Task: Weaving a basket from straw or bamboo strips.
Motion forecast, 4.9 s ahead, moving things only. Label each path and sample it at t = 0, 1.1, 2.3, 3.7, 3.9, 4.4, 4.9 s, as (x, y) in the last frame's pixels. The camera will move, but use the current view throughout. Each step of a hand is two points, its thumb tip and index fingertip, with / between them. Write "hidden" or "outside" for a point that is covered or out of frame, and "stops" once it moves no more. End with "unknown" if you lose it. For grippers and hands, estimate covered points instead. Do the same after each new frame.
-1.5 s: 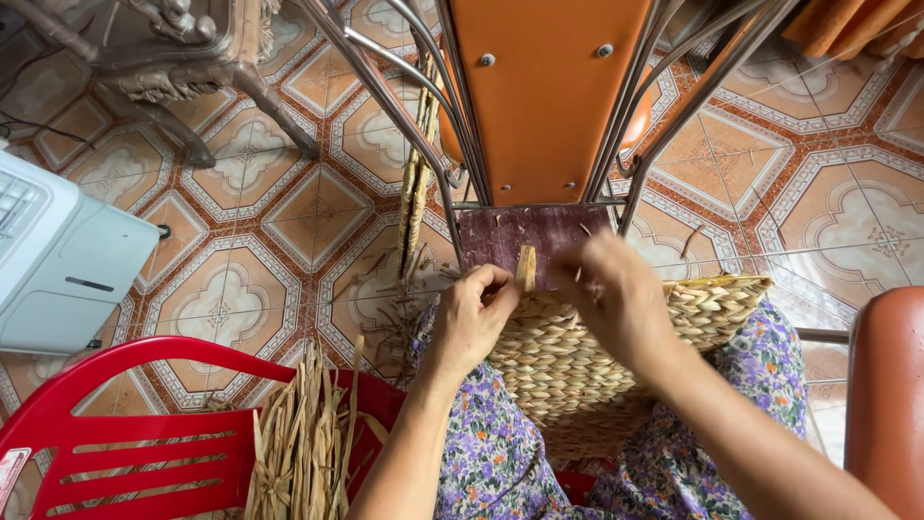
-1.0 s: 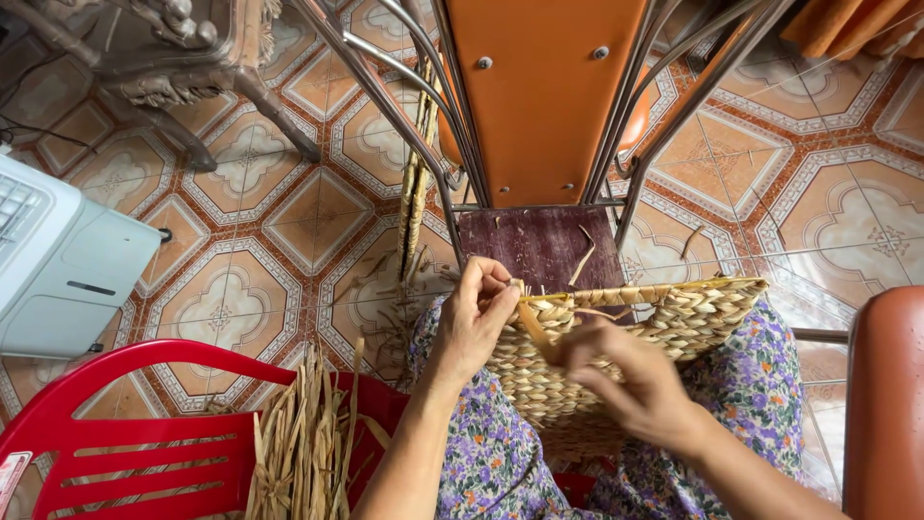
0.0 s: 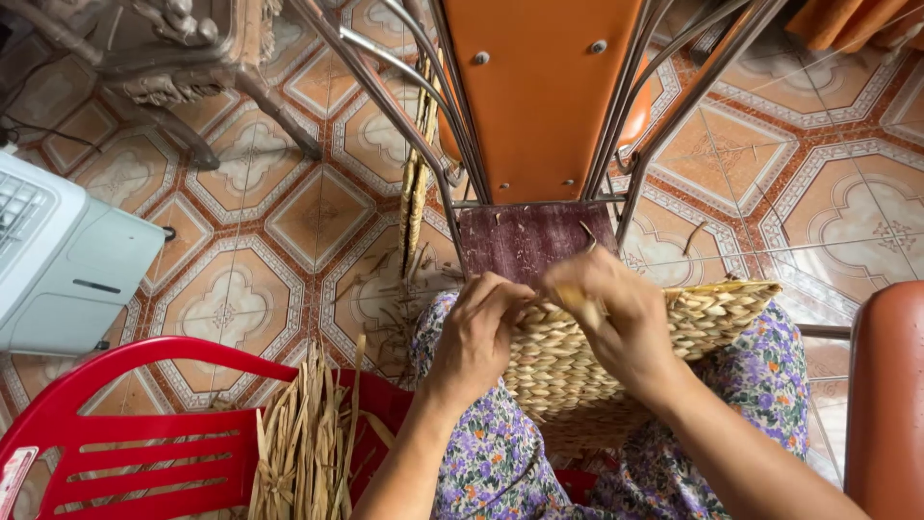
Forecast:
short flat straw strip: (572, 300) (524, 270) (533, 271) (533, 246) (521, 241) (540, 271) (537, 275)
left hand: (518, 304)/(527, 299) (535, 308)/(522, 298) (520, 276)/(522, 295) (524, 297)/(526, 300) (528, 281)/(522, 296) (550, 303)/(532, 297) (544, 303)/(520, 286)
right hand: (560, 287)/(554, 274) (528, 268)/(523, 263) (544, 317)/(546, 296) (534, 245)/(529, 222) (541, 243)/(524, 204) (551, 263)/(540, 260) (545, 275)/(542, 269)

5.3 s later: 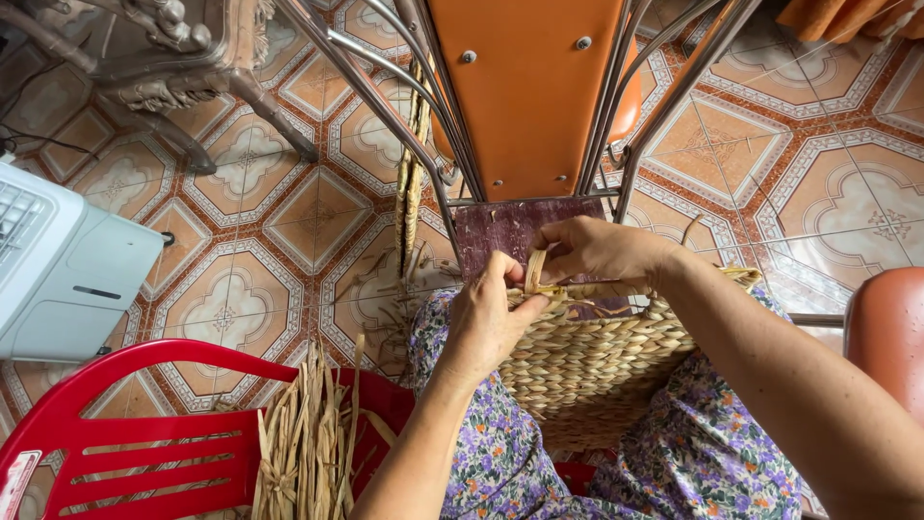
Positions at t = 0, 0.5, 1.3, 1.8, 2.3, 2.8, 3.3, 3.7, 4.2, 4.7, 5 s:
short flat straw strip: (534, 270) (538, 277) (551, 299) (565, 297) (564, 298) (536, 264) (546, 274) (541, 276) (543, 286) stops
left hand: (544, 299)/(517, 279) (539, 301)/(524, 285) (529, 275)/(526, 285) (528, 296)/(529, 284) (522, 295)/(537, 286) (537, 273)/(528, 287) (545, 302)/(530, 295) (546, 299)/(521, 276) (539, 286)/(530, 283) (536, 279)/(531, 285) (534, 279)/(528, 290)
right hand: (540, 279)/(533, 267) (545, 281)/(530, 270) (579, 327)/(577, 314) (573, 314)/(566, 299) (565, 286)/(550, 277) (547, 263)/(528, 237) (552, 264)/(546, 258) (538, 280)/(539, 274) (548, 285)/(542, 287) (546, 320)/(550, 298) (537, 314)/(550, 299)

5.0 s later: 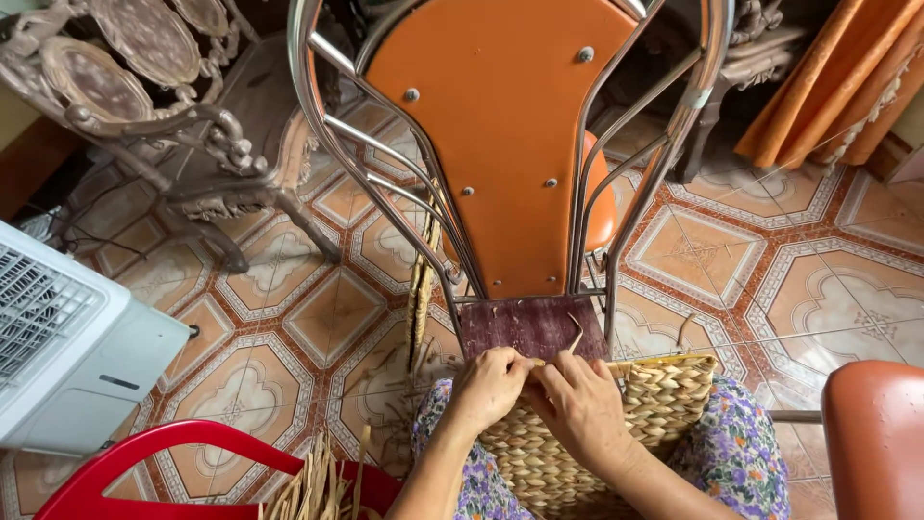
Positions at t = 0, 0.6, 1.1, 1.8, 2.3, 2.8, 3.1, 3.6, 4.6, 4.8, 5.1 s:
woven straw basket panel: (575, 441) (576, 449) (579, 441) (582, 435) (581, 435) (586, 432) (587, 434) (588, 430) stops
short flat straw strip: (536, 364) (537, 376) (539, 374) (549, 359) (538, 360) (542, 362) (546, 366) (548, 370) (547, 375) (550, 374) (558, 367)
left hand: (527, 359)/(524, 370) (524, 363)/(519, 369) (527, 371)/(528, 367) (541, 362)/(532, 371) (535, 374)/(525, 368) (541, 379)/(519, 358) (545, 377)/(525, 357) (545, 357)/(533, 360) (536, 358)/(545, 359) (535, 371)/(546, 359) (534, 376)/(537, 361)
right hand: (531, 392)/(541, 377) (535, 400)/(541, 384) (554, 406)/(535, 382) (547, 340)/(544, 329) (549, 350)/(540, 341) (539, 361)/(537, 359) (547, 367)/(541, 369) (554, 384)/(558, 366) (562, 388)/(567, 382) (567, 382)/(571, 379) (574, 369)/(580, 366)

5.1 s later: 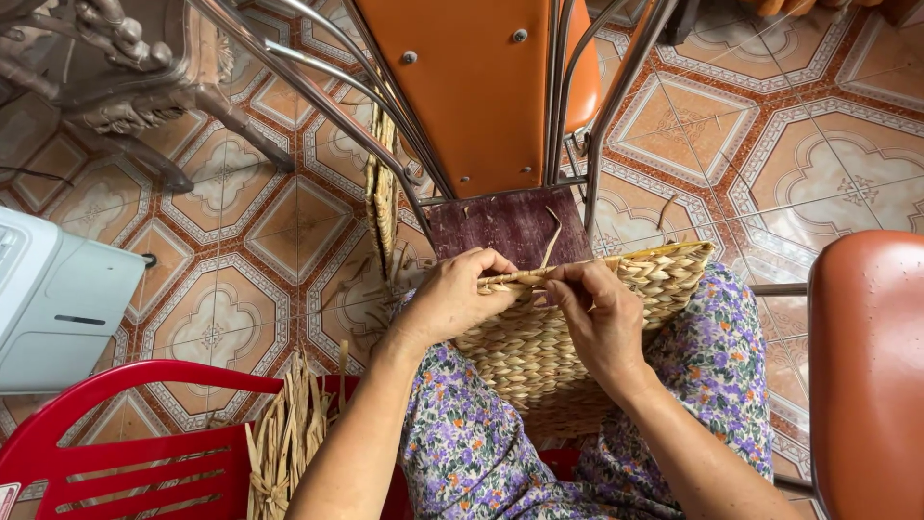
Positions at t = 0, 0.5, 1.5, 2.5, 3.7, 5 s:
woven straw basket panel: (572, 341) (572, 336) (568, 339) (552, 346) (550, 352) (554, 345)
left hand: (509, 294)/(512, 277) (509, 288)/(505, 280) (513, 287)/(505, 286) (493, 279)/(517, 277) (505, 275)/(524, 274) (468, 301)/(475, 301)
right hand: (553, 282)/(560, 279) (551, 285)/(559, 275) (536, 304)/(532, 286) (534, 304)/(518, 279) (526, 299)/(534, 263) (497, 310)/(508, 283)

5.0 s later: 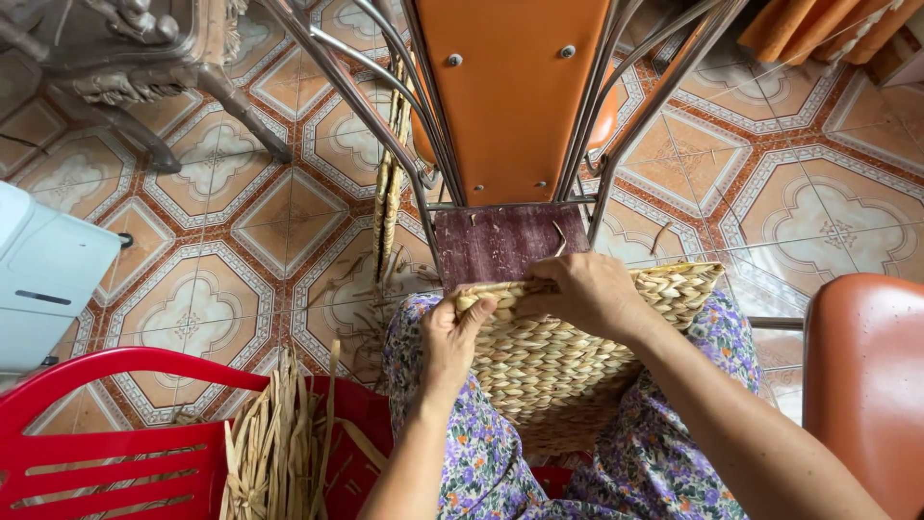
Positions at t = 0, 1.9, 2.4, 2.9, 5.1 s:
left hand: (491, 302)/(495, 304) (578, 318)/(589, 316) (510, 330)/(514, 338) (514, 336)/(501, 336) (336, 424)/(342, 420)

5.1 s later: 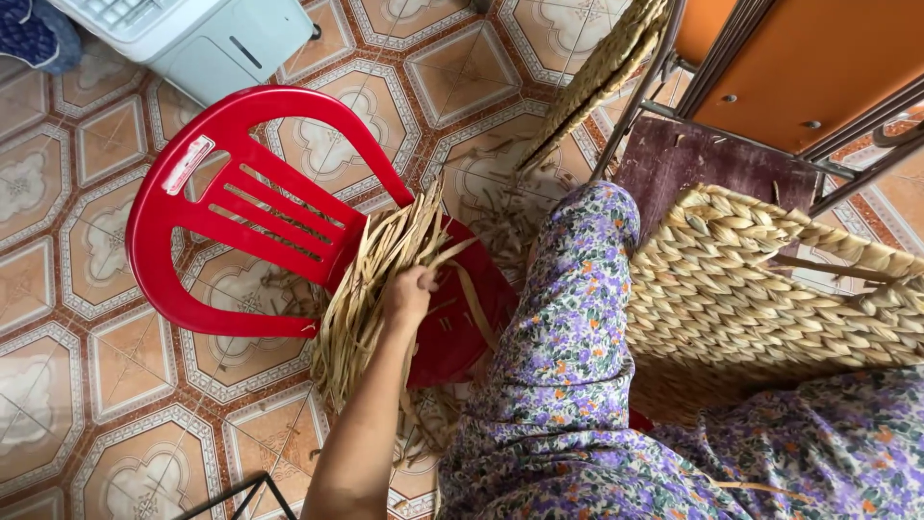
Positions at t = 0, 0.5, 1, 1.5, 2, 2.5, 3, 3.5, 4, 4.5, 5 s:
metal scissors: hidden hidden hidden (789, 375) (650, 371) (700, 389) (663, 448) (687, 392) outside outside outside
long dried straw strip: (440, 257) (400, 202) (453, 158) (601, 254) (583, 298) (466, 238) (354, 171) (348, 232) (405, 197) (780, 254) (892, 401)
left hand: (427, 278)/(431, 278) (394, 234)/(402, 214) (439, 187)/(460, 168) (565, 299)/(575, 292) (587, 349)/(579, 342) (460, 242)/(460, 233) (323, 173)/(328, 163) (306, 220)/(303, 192) (355, 218)/(365, 206) (666, 313)/(712, 317) (756, 430)/(728, 407)

